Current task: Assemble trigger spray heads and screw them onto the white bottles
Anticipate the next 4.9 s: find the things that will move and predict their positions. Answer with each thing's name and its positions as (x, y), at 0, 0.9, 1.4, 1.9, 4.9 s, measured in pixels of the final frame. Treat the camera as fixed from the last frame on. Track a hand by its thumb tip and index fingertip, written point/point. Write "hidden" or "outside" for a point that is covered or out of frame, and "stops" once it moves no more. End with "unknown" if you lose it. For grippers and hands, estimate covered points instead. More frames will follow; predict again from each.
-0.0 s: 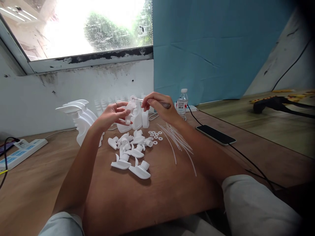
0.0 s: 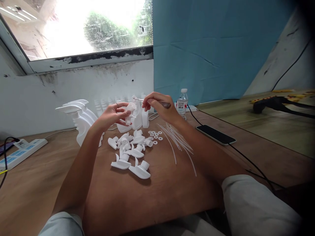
white trigger spray head: (130, 111) (125, 138) stops
thin metal pick tool: (154, 102) (158, 111) (166, 107) (157, 101) hidden
white plastic bottle: (84, 132) (84, 132) (87, 139) (94, 154) (112, 123)
white trigger spray head: (70, 110) (70, 110) (75, 110) (88, 109) hidden
small white gasket ring: (134, 98) (145, 134) stops
left hand: (133, 112)/(132, 106) (127, 135)/(129, 125) unknown
right hand: (149, 100)/(145, 106) (153, 117)/(159, 120) (156, 112)/(163, 115) (142, 104)/(142, 107) unknown

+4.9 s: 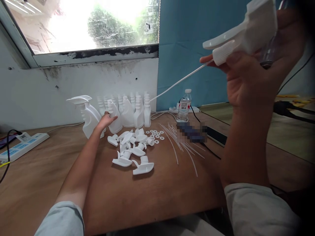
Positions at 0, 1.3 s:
left hand: (118, 117)/(111, 113) (143, 108)/(138, 98)

